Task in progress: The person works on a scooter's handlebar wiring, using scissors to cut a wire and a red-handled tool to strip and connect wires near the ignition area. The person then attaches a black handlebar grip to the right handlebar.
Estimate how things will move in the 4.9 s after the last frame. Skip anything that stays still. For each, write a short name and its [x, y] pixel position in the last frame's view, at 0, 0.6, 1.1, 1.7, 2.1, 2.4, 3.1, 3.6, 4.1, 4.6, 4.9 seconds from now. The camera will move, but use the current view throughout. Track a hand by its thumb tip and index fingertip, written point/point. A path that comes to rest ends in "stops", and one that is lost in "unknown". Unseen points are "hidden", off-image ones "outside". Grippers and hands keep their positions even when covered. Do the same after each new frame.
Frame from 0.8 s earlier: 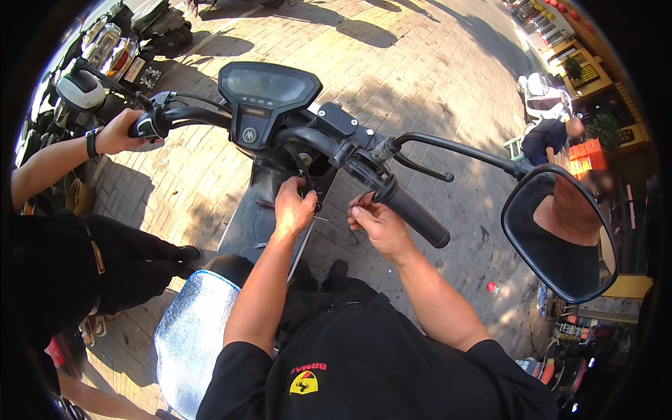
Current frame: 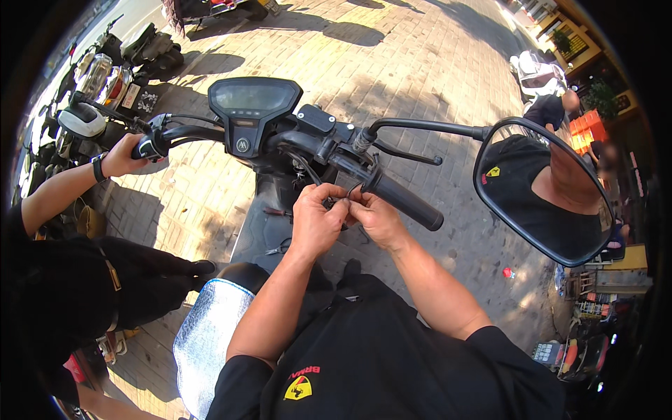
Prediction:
black switch housing with cable: [330, 204] [330, 218] [325, 216] [315, 217] [319, 217] [325, 218] [340, 227] [349, 195] [332, 195] [327, 217] [308, 218]
short thin black wire: [351, 193] [342, 196] [338, 198] [331, 199] [330, 197] [330, 196] [366, 221] [364, 255] [334, 193] [332, 210] [318, 215]
left hand: [343, 201]/[341, 195] [333, 201]/[332, 201] [326, 204]/[323, 204] [317, 189]/[319, 179] [321, 185]/[320, 180] [324, 195]/[325, 185] [329, 215]/[305, 198] [317, 241]/[318, 241] [329, 203]/[314, 183] [326, 222]/[324, 202] [308, 222]/[310, 207]
right hand: [343, 203]/[341, 207] [343, 204]/[338, 199] [339, 201]/[334, 200] [334, 200]/[333, 198] [332, 204]/[329, 200] [330, 196]/[328, 197] [363, 224]/[364, 222] [365, 256]/[365, 256] [334, 190]/[329, 181] [327, 212]/[324, 210] [317, 219]/[316, 215]

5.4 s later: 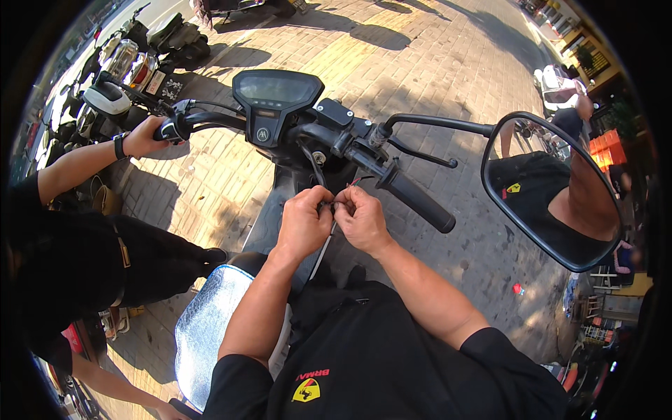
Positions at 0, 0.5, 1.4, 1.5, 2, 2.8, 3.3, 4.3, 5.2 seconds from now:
black switch housing with cable: [326, 208] [326, 205] [341, 206] [337, 202] [341, 212] [348, 204] [344, 203] [339, 206] [334, 206]
short thin black wire: [335, 203] [338, 198] [347, 199] [344, 196] [341, 193] [349, 184] [346, 182] [345, 188] [340, 183]
left hand: [324, 206]/[328, 199] [329, 202]/[327, 200] [335, 199]/[336, 194] [335, 198]/[334, 193] [336, 194]/[333, 192] [340, 189]/[339, 189] [339, 190]/[336, 187] [337, 187]/[335, 186] [333, 185]/[331, 188]
right hand: [335, 204]/[336, 202] [338, 201]/[340, 201] [348, 203]/[349, 201] [343, 201]/[344, 199] [342, 196]/[345, 198] [358, 179]/[360, 171] [350, 180]/[349, 180] [347, 192]/[346, 185] [345, 184]/[343, 183]

